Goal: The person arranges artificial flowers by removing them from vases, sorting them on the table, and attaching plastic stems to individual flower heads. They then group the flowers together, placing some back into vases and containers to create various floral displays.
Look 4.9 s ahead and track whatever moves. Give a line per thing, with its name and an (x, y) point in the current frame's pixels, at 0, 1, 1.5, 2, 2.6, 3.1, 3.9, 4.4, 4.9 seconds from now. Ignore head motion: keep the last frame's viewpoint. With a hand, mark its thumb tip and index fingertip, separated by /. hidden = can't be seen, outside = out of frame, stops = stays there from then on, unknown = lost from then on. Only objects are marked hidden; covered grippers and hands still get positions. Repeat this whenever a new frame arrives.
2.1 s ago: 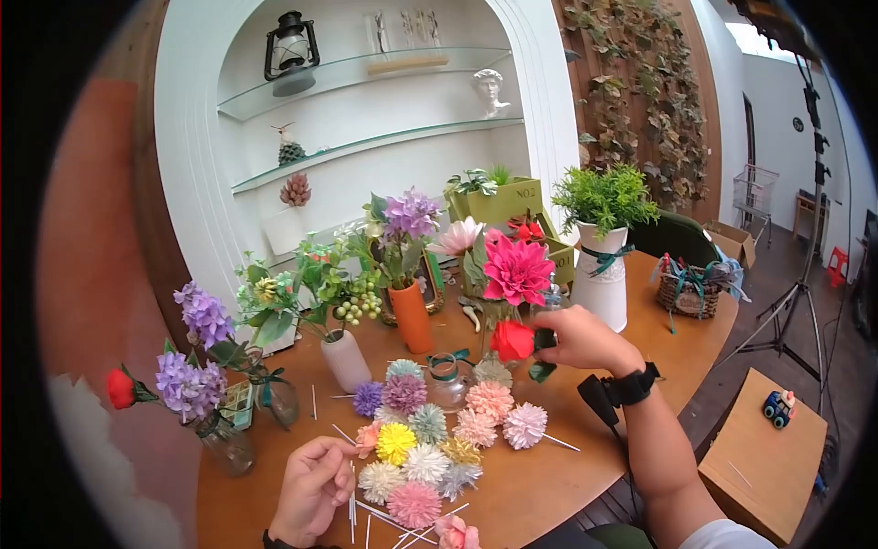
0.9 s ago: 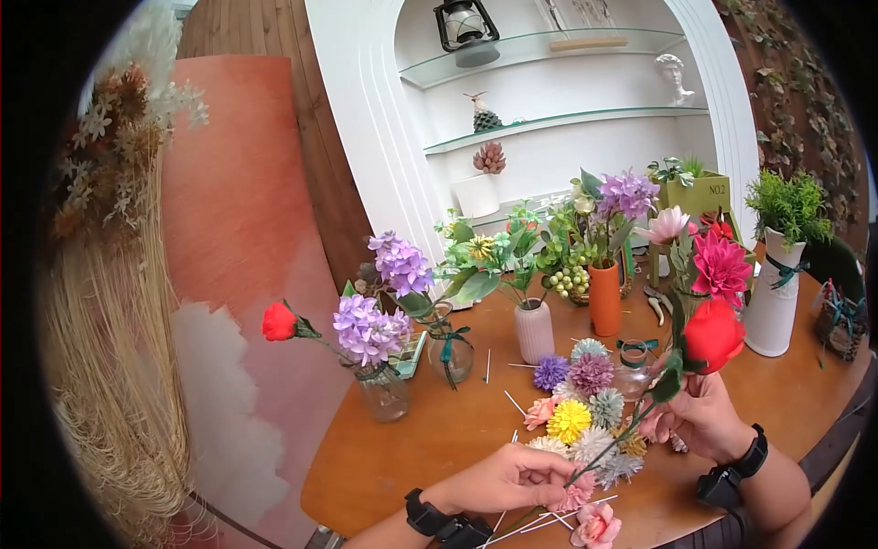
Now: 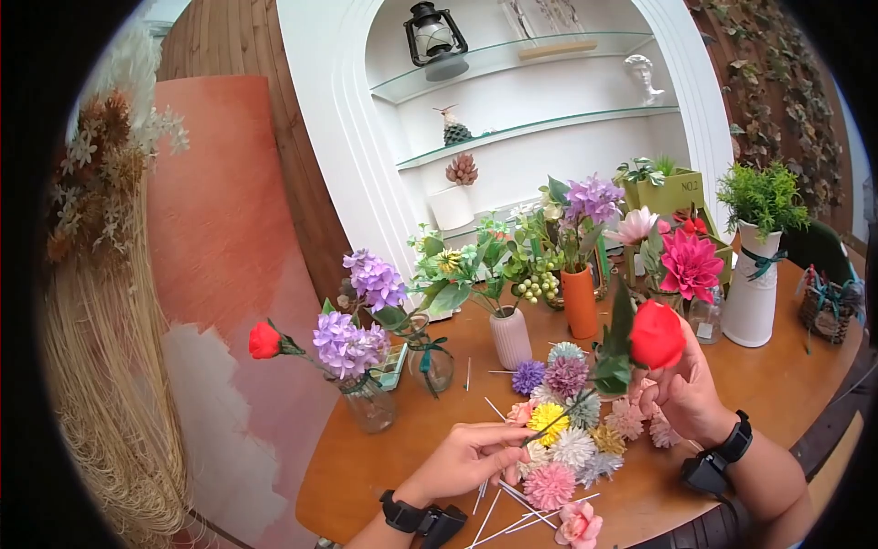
red rose with leafy stem: (654, 338) (701, 278) (596, 259) (516, 273) (507, 229) (504, 240) (500, 242) (502, 232) (500, 245)
left hand: (518, 453)/(534, 432) (478, 410)/(477, 399) (483, 423)/(488, 428) stops
right hand: (669, 377)/(654, 310) (697, 298)/(708, 260) (576, 289)/(590, 243) (508, 300)/(500, 249) (498, 265)/(483, 218) (497, 274)/(481, 231) (501, 275)/(497, 244) (495, 263)/(508, 233) (498, 279)/(503, 248)

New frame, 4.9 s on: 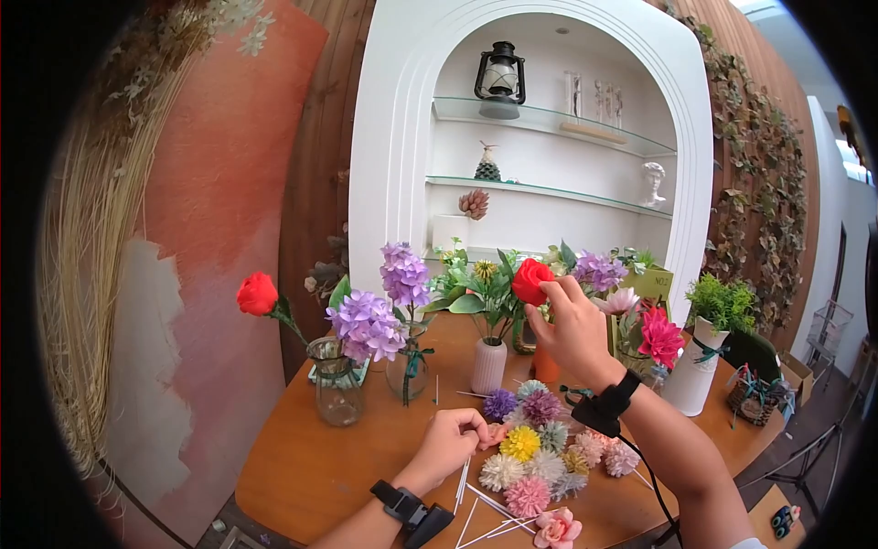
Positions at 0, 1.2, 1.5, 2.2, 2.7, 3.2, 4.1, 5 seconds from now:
pale pink rose head: (557, 528) (557, 528) (557, 528) (557, 528) (557, 528) (557, 528) (557, 528) (529, 467)
right hand: (533, 309)/(544, 286) (612, 409)/(617, 409) (603, 413)/(607, 408) (603, 414)/(608, 415) (600, 414)/(603, 413) (745, 514)/(731, 534) (699, 522)/(678, 533) (588, 428)/(580, 405)

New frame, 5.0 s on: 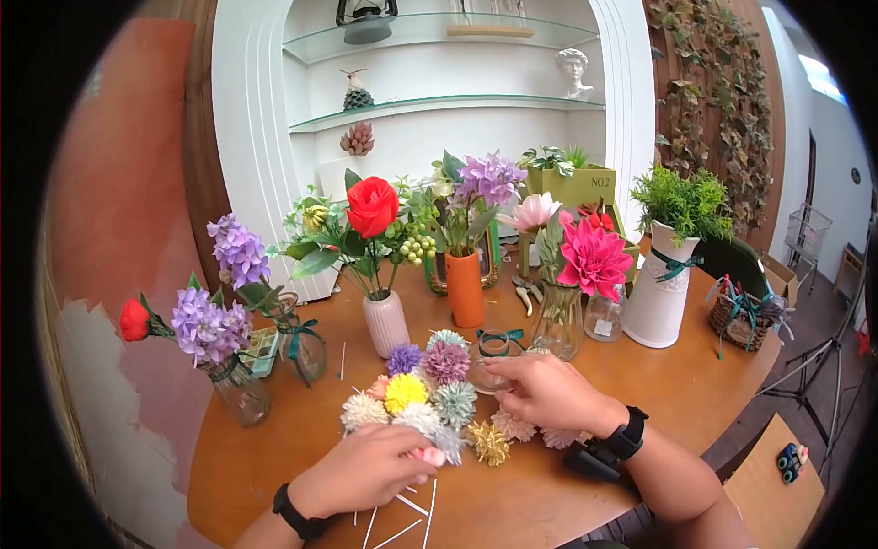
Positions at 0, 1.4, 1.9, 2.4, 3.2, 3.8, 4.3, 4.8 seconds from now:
pale pink rose head: (429, 456) (399, 413) (396, 414) (389, 414) (392, 418) stops
white plastic stem: (431, 509) (434, 524) (440, 504) (449, 434) (441, 454) (442, 459) stops
left hand: (425, 484)/(433, 473) (396, 421)/(398, 389) (400, 421)/(404, 387) (375, 403)/(387, 396) (371, 401)/(386, 398) (375, 404)/(389, 397) (376, 406)/(388, 395) (376, 402)/(386, 407)
right hand: (504, 397)/(492, 364) (473, 514)/(465, 502) (479, 492)/(478, 481) (471, 482)/(437, 450) (478, 496)/(442, 472) stops

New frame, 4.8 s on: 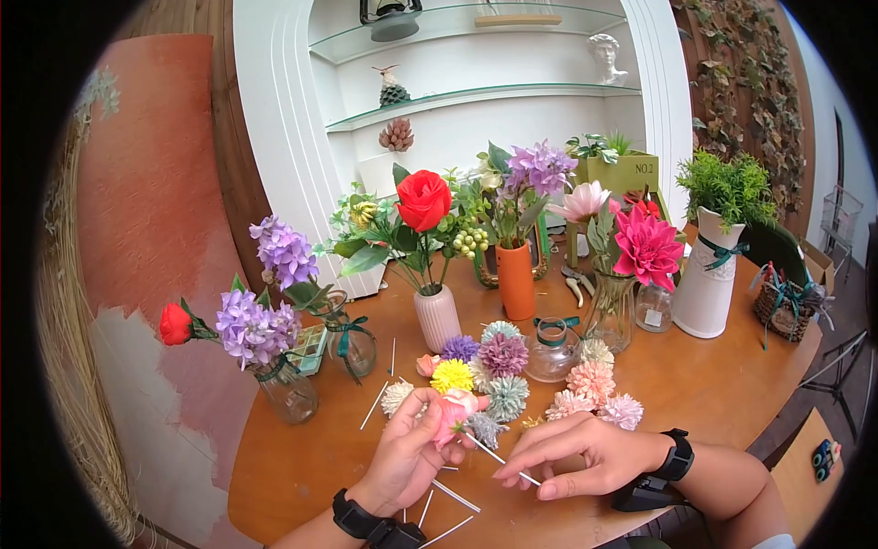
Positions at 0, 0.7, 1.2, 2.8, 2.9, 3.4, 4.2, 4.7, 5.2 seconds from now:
pale pink rose head: (454, 416) (453, 415) (444, 401) (506, 417) (547, 348) (585, 304) (547, 332) stops
left hand: (433, 399)/(443, 404) (433, 405)/(443, 399) (419, 396)/(434, 374) (487, 452)/(503, 454) (465, 421)/(490, 416) (456, 415)/(480, 412) (459, 417)/(482, 420) outside/(701, 536) unknown
right hand: (538, 497)/(501, 475) (534, 497)/(499, 479) (532, 489)/(497, 473) (537, 435)/(531, 423) (570, 372)/(569, 355) (602, 329)/(601, 309) (570, 365)/(569, 344) (533, 412)/(534, 407) (534, 403)/(535, 404)

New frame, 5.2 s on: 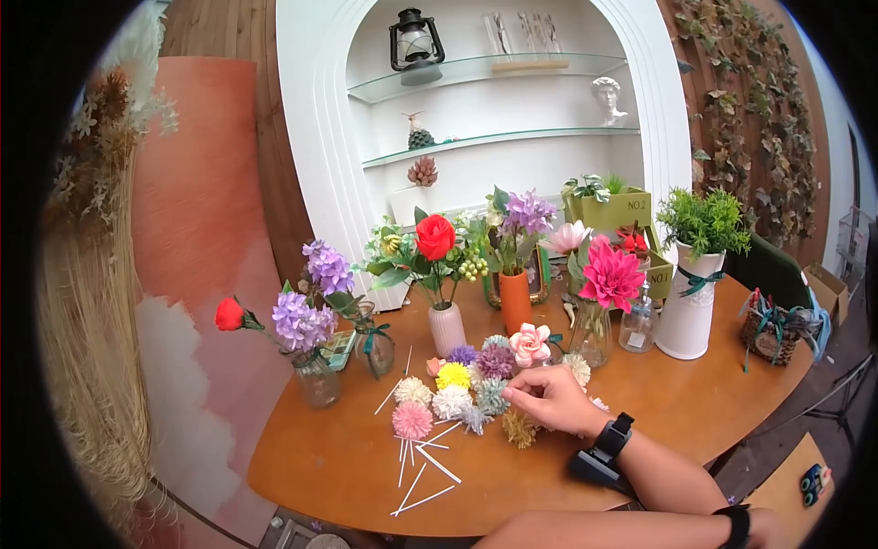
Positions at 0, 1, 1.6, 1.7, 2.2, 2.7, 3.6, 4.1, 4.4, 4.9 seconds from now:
pink pompom flower head: (412, 420) (412, 420) (412, 420) (412, 420) (414, 422) (436, 394) (444, 396) (449, 399) (448, 399) (454, 406)
white plastic stem: (423, 501) (423, 501) (423, 501) (423, 501) (423, 501) (452, 452) (477, 466) (466, 444) (476, 410) (468, 423)

